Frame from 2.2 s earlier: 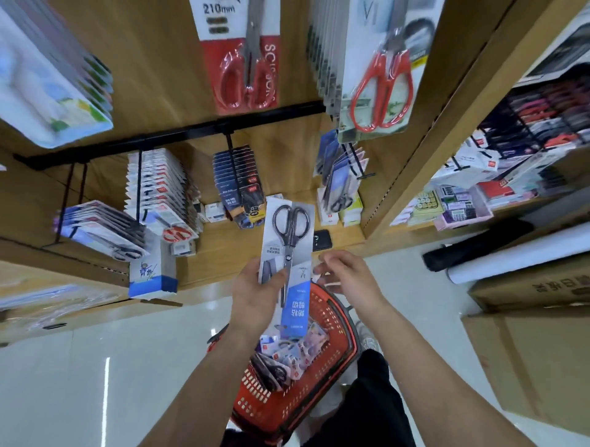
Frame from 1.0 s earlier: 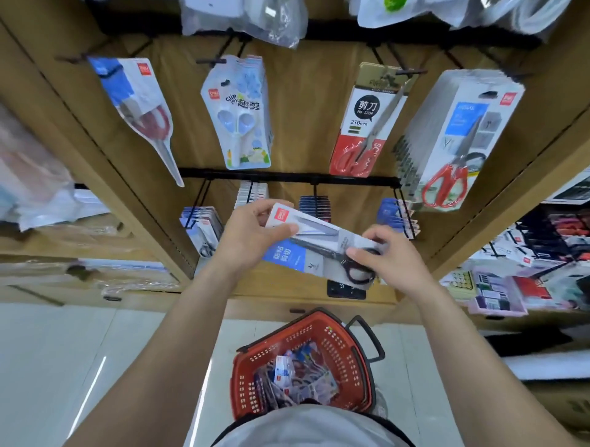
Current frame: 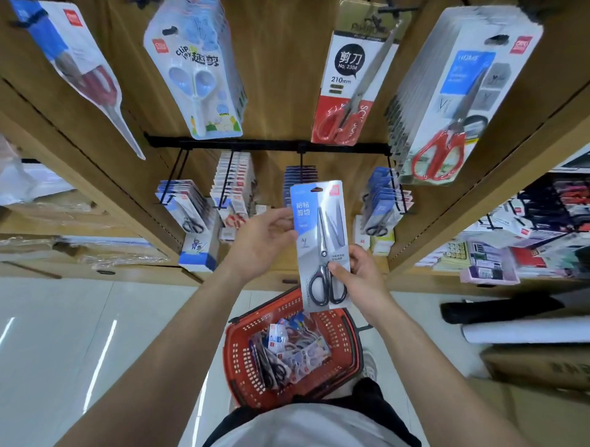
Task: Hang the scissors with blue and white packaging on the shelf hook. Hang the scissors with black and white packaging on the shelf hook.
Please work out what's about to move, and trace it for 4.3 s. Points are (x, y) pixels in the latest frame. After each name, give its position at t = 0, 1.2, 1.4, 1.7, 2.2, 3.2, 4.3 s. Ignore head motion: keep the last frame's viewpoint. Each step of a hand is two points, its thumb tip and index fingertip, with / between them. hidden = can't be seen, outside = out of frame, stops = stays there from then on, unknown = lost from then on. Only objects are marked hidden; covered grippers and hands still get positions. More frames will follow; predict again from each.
black scissors on blue-white card: (322, 244) (206, 233) (205, 224) (194, 216) (194, 216) hidden hidden
left hand: (295, 233)/(299, 214) (155, 280)/(149, 268) (157, 283)/(152, 271) (166, 292)/(160, 281) (246, 364)/(239, 360) (266, 355)/(262, 357) (281, 350)/(274, 358)
right hand: (328, 263)/(329, 253) (194, 245)/(195, 234) (193, 237)/(197, 228) (205, 259)/(218, 252) (285, 336)/(289, 328) (277, 353)/(284, 350) (292, 345)/(288, 341)

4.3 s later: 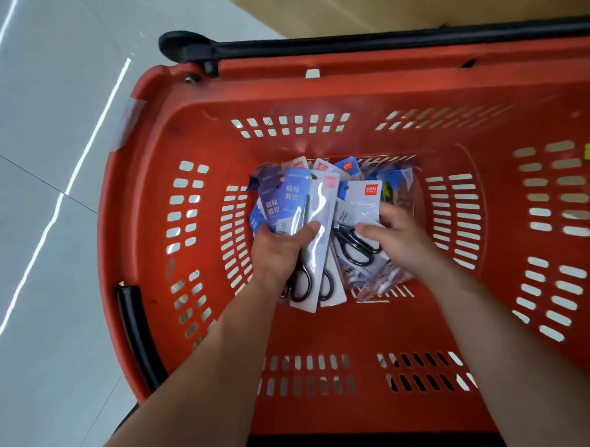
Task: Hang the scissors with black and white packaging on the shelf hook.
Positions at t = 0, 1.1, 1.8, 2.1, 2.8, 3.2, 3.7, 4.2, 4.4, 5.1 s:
red scissors in tapered blue-white pouch: hidden hidden hidden (366, 224) (369, 251) (341, 266) (348, 284) hidden hidden hidden
reddish scissors in blue-white pouch: hidden (460, 180) (329, 201) (311, 168) hidden hidden hidden hidden hidden hidden
smaller black scissors on blue-white card: (358, 230) (341, 216) hidden hidden (282, 190) (263, 198) (250, 214) (172, 340) hidden hidden
black scissors on blue-white card: (304, 235) (285, 237) (277, 244) (283, 251) (293, 292) (301, 309) (285, 338) outside hidden hidden
left hand: (322, 221)/(293, 223) (296, 238)/(270, 227) (291, 242)/(268, 225) (296, 250)/(281, 233) (290, 251)/(279, 232) (272, 235)/(276, 228) (252, 251)/(251, 256) outside/(47, 317) unknown
right hand: (353, 225)/(348, 210) (480, 170)/(482, 155) (330, 218)/(354, 191) (363, 231)/(364, 214) (358, 233)/(353, 221) (340, 248)/(331, 234) (351, 270)/(343, 235) unknown

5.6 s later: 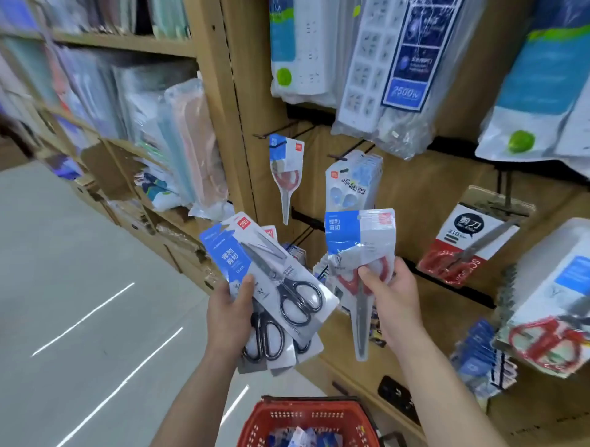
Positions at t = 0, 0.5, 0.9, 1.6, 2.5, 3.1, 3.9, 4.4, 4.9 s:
red scissors in tapered blue-white pouch: (360, 265) (302, 220) (289, 188) (293, 187) (286, 205) stops
smaller black scissors on blue-white card: (272, 275) (238, 249) (222, 235) (225, 233) (250, 249) (287, 254) (417, 406) (468, 422) (467, 405)
black scissors on blue-white card: hidden hidden hidden hidden hidden hidden (352, 394) (378, 420) (378, 418)
black scissors on blue-white card: (267, 339) (219, 295) (198, 272) (200, 270) (228, 286) (250, 267) (340, 362) (362, 384) (364, 384)
black scissors on blue-white card: hidden hidden hidden hidden hidden (241, 216) (349, 304) (377, 328) (379, 325)
left hand: (249, 273)/(253, 278) (214, 243)/(217, 246) (198, 226)/(202, 231) (200, 226)/(204, 228) (232, 237)/(240, 242) (250, 245)/(254, 247) (349, 336)/(339, 346) (369, 358)/(368, 362) (371, 356)/(366, 359)
right hand: (360, 268)/(366, 255) (290, 213)/(296, 206) (274, 183)/(280, 176) (276, 178)/(289, 174) (245, 256)/(256, 248) (276, 268)/(288, 262) (420, 420)/(417, 425) (467, 437)/(467, 439) (464, 418)/(463, 417)

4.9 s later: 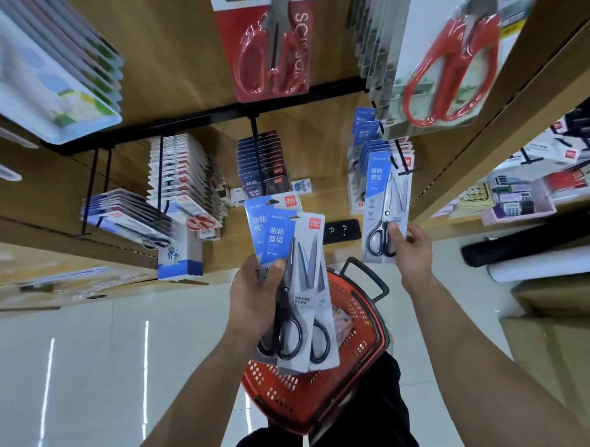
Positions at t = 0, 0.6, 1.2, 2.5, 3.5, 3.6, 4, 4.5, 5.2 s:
smaller black scissors on blue-white card: (386, 207) (386, 176) stops
black scissors on blue-white card: (323, 323) (315, 324) (203, 300) (142, 250) (130, 230) stops
black scissors on blue-white card: (290, 290) (273, 295) (141, 365) (49, 402) (158, 331) (188, 317) (302, 283) (287, 263) (246, 253)
black scissors on blue-white card: (263, 214) (235, 223) (91, 280) outside (117, 265) (141, 258) (235, 278) (223, 280) (186, 276)
left hand: (277, 256)/(276, 262) (265, 257)/(265, 263) (144, 300)/(151, 320) (55, 361)/(60, 378) (147, 292)/(164, 297) (166, 282)/(181, 285) (231, 263)/(236, 281) (221, 267)/(221, 289) (192, 264)/(197, 283)
right hand: (390, 223)/(389, 221) (279, 295)/(296, 264) (207, 294)/(208, 290) (142, 253)/(141, 253) (196, 312)/(199, 299) (220, 297)/(223, 287) (322, 275)/(320, 267) (308, 254)/(306, 247) (268, 238)/(266, 229)

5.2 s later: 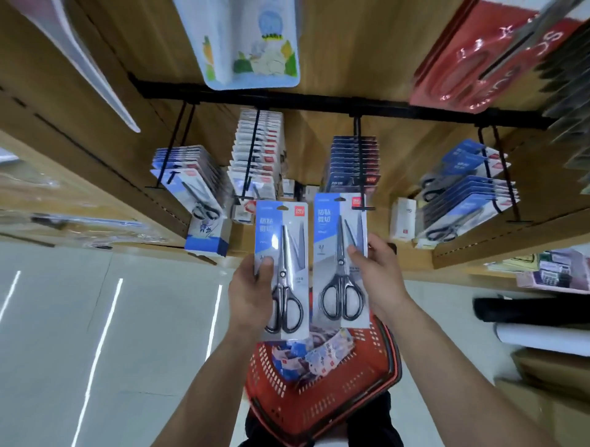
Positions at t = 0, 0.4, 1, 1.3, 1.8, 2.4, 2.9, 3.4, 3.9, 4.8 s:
black scissors on blue-white card: (340, 260) (203, 254) (176, 228) (178, 211) (157, 202) hidden hidden hidden hidden hidden
black scissors on blue-white card: (281, 269) (128, 301) (83, 310) (86, 306) (101, 294) (156, 240) (179, 211) (92, 224) stops
dark scissors in tapered blue-white pouch: hidden hidden hidden hidden hidden (129, 316) (128, 315) (128, 294) (174, 272) outside
left hand: (267, 253)/(265, 275) (141, 288)/(140, 310) (113, 294)/(115, 315) (112, 291)/(117, 308) (134, 286)/(129, 285) (125, 299)/(125, 289) (121, 296)/(119, 289) (121, 281)/(114, 273) (114, 269)/(109, 250) outside
right hand: (349, 247)/(347, 237) (223, 246)/(217, 239) (196, 219)/(194, 217) (194, 203)/(200, 202) (145, 298)/(155, 283) (186, 248)/(191, 235) (195, 215)/(204, 212) (153, 306)/(140, 291) (196, 266)/(187, 255) outside

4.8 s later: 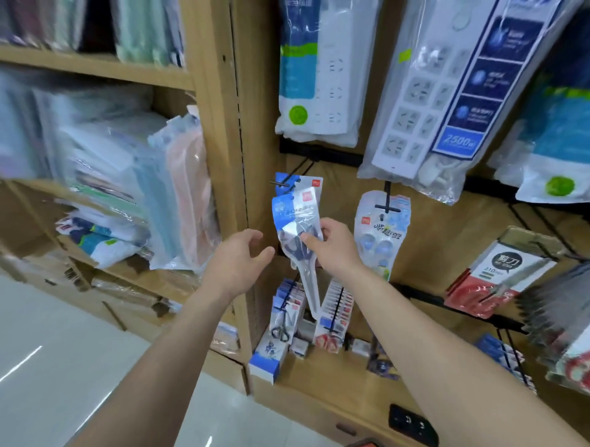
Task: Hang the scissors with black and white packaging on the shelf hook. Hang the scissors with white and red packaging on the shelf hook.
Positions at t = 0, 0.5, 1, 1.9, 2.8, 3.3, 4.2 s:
dark scissors in tapered blue-white pouch: (299, 235) (292, 234) (288, 232) (292, 214) hidden hidden hidden
left hand: (271, 244)/(259, 230) (250, 256)/(241, 246) (269, 239)/(263, 209) (266, 257)/(258, 236) outside outside outside
right hand: (301, 231)/(303, 225) (295, 226)/(299, 223) (291, 223)/(296, 220) (300, 221)/(304, 227) outside outside outside

